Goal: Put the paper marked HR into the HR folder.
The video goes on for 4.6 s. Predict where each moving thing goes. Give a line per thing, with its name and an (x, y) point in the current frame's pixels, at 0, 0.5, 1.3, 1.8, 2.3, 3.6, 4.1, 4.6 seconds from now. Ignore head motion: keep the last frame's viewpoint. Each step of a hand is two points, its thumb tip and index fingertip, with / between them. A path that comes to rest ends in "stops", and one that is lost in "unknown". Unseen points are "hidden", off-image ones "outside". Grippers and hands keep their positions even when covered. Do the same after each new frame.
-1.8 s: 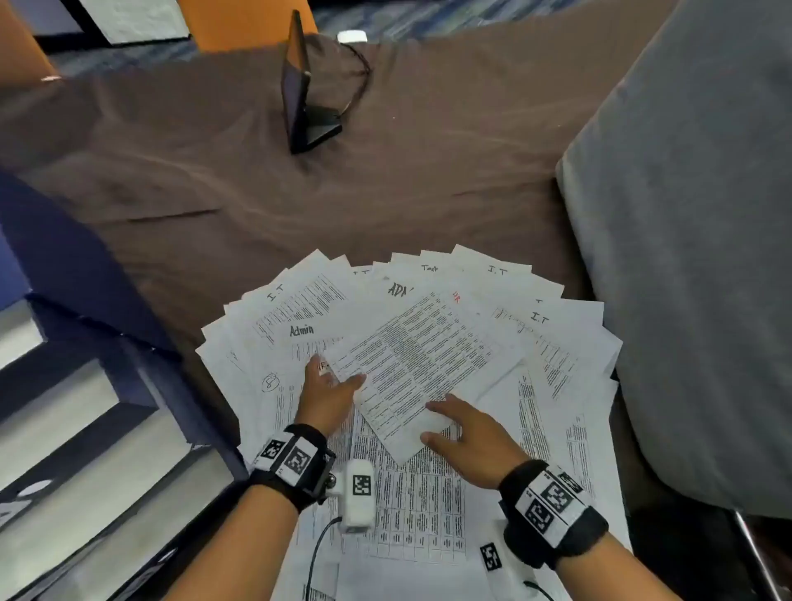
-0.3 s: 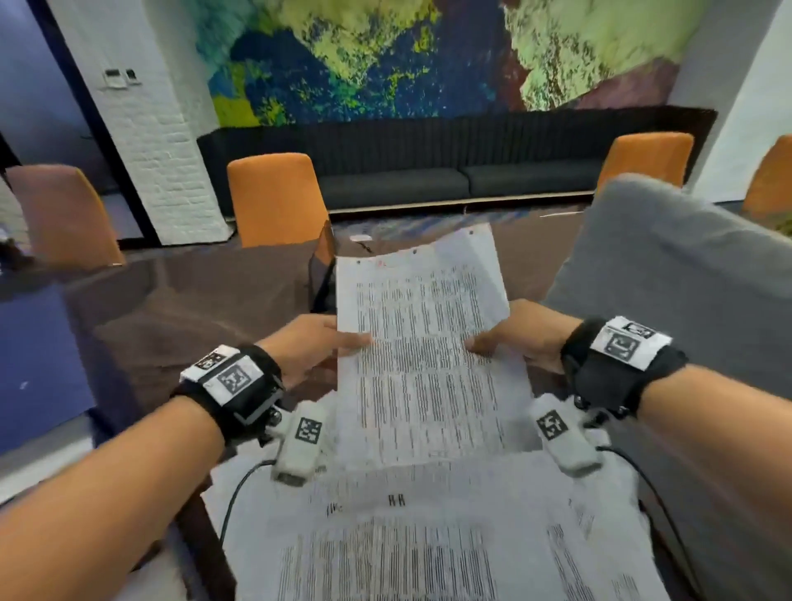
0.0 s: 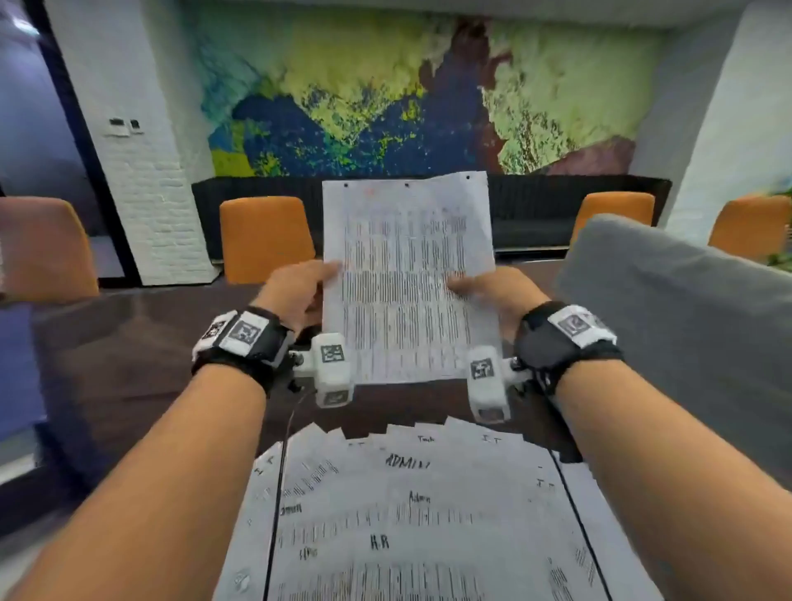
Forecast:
printed sheets marked HR: (410, 280) (380, 420) outside outside outside hidden outside outside
left hand: (347, 271)/(349, 280) (345, 434)/(336, 424) outside outside outside unknown
right hand: (439, 290)/(448, 291) (420, 445)/(426, 439) outside outside outside outside outside outside

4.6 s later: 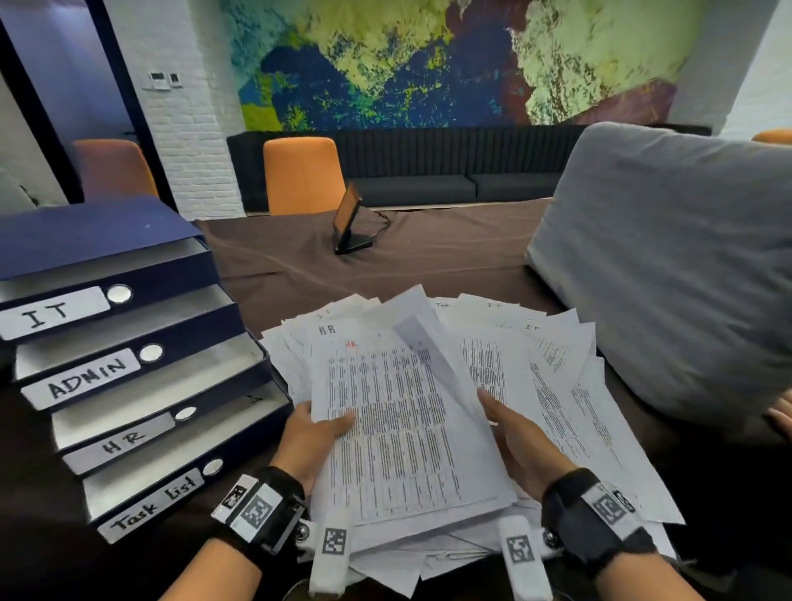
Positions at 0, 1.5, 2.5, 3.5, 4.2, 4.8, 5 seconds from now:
printed sheets marked HR: (401, 425) (327, 361) (202, 381) (190, 375) (161, 384) stops
left hand: (354, 416)/(347, 399) (178, 340)/(231, 319) (68, 399)/(147, 346) (147, 421)/(154, 408) (164, 373)/(184, 367) (171, 382)/(172, 375) (175, 375)/(158, 364)
right hand: (471, 397)/(452, 416) (400, 371)/(385, 367) (274, 340)/(274, 363) (269, 344)/(274, 340) (263, 343)/(267, 355) (234, 369)/(239, 377) (234, 374)/(240, 383)

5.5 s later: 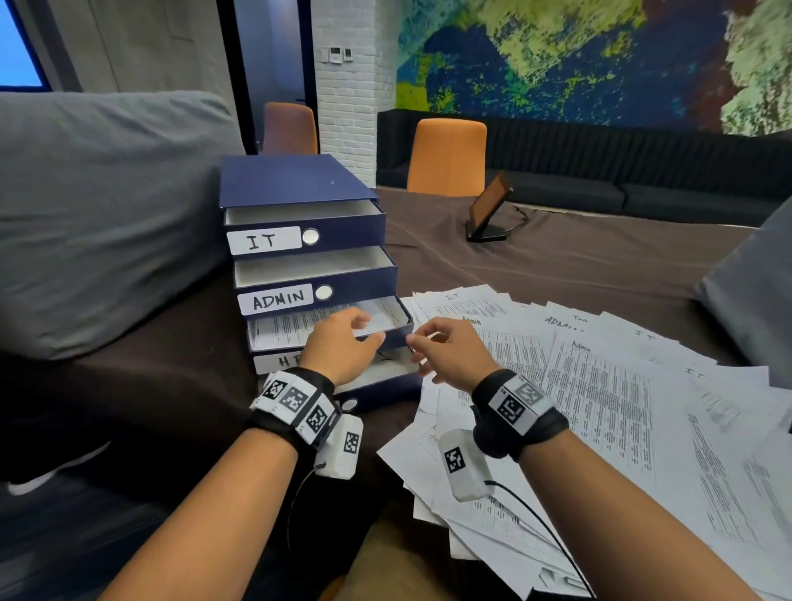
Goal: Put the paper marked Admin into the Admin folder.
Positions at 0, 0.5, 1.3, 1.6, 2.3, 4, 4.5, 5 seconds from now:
printed sheets marked Admin: (600, 403) (608, 403) (571, 440) (509, 414) (498, 404) (468, 455) (576, 228) (575, 238)
left hand: (382, 331)/(373, 321) (542, 399)/(529, 395) (546, 433)/(529, 412) (456, 435)/(457, 407) (450, 419)/(435, 385) unknown
right hand: (410, 334)/(413, 343) (634, 398)/(638, 420) (639, 481)/(636, 453) (613, 437)/(606, 444) (600, 430)/(595, 426) (580, 430)/(576, 398) (646, 275)/(641, 266) (650, 249)/(649, 231)

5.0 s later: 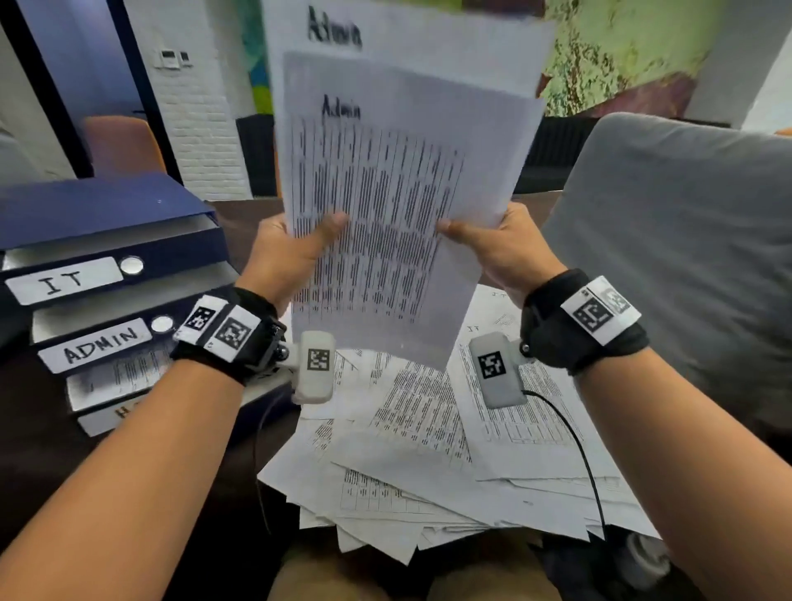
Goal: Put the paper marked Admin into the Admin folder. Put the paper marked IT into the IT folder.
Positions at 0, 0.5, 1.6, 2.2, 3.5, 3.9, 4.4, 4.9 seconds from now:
printed sheets marked Admin: (384, 223) (377, 288) (247, 295) (133, 301) stops
printed sheets marked IT: (526, 415) (526, 415) (526, 415) (526, 415) (526, 415) (502, 396) (497, 392) (462, 378)
left hand: (348, 212)/(338, 203) (320, 232)/(316, 229) (52, 304)/(170, 264) (228, 317)/(248, 324) (390, 341)/(396, 349) (438, 381)/(427, 386) (436, 385)/(430, 390) (420, 407)/(422, 394)
right hand: (441, 223)/(440, 208) (442, 289)/(441, 289) (321, 290)/(312, 283) (268, 289)/(266, 310) (493, 348)/(503, 359) (528, 409)/(595, 397) (537, 416)/(584, 402) (499, 374)/(527, 384)

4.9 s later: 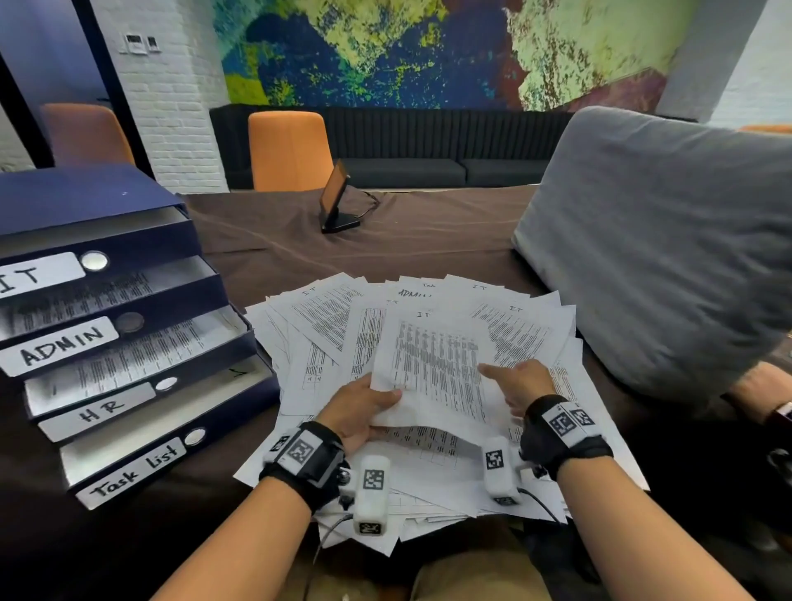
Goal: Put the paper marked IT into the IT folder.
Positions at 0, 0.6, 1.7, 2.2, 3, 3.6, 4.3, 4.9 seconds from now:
printed sheets marked IT: (439, 369) (393, 388) (381, 421) (379, 431) (369, 406) (368, 411) (355, 404) (356, 402)
left hand: (400, 399)/(403, 387) (354, 402)/(357, 403) (328, 420)/(338, 418) (307, 388)/(334, 401) (335, 433)/(338, 426) (312, 398)/(326, 405) (324, 428)/(330, 420) (324, 431)/(332, 424)
right hand: (478, 365)/(507, 374) (448, 360)/(448, 375) (502, 402)/(496, 413) (469, 397)/(471, 414) (481, 388)/(489, 374) (470, 375)/(473, 382) (425, 378)/(432, 381) (492, 330)/(495, 332)

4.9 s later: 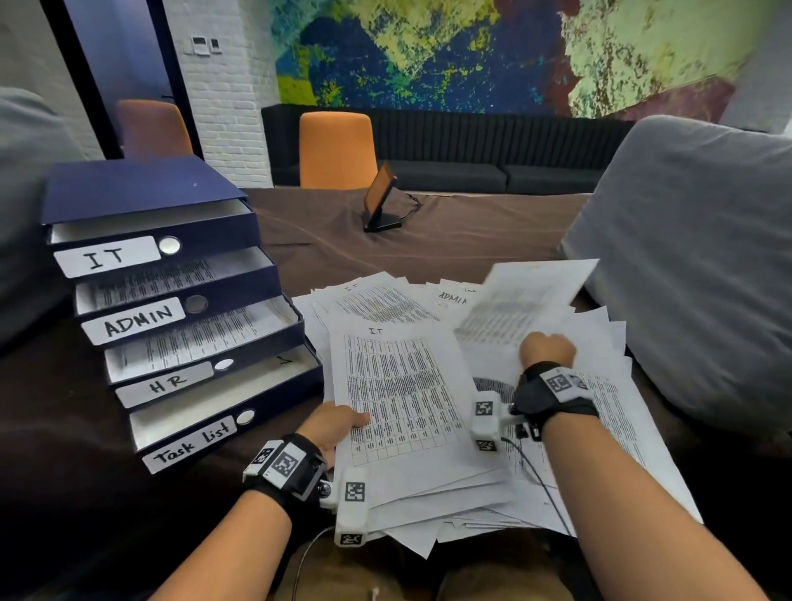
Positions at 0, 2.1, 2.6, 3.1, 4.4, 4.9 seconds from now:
printed sheets marked IT: (402, 399) (357, 337) (339, 331) (347, 330) (397, 354) (445, 261)
left hand: (363, 424)/(370, 419) (342, 362)/(379, 383) (369, 377)/(367, 377) (352, 368)/(367, 381) (368, 379)/(366, 371) (391, 298)/(388, 291)
right hand: (539, 340)/(540, 343) (490, 385)/(484, 397) (406, 397)/(393, 382) (390, 402)/(403, 374) (433, 369)/(447, 347) (493, 290)/(487, 286)

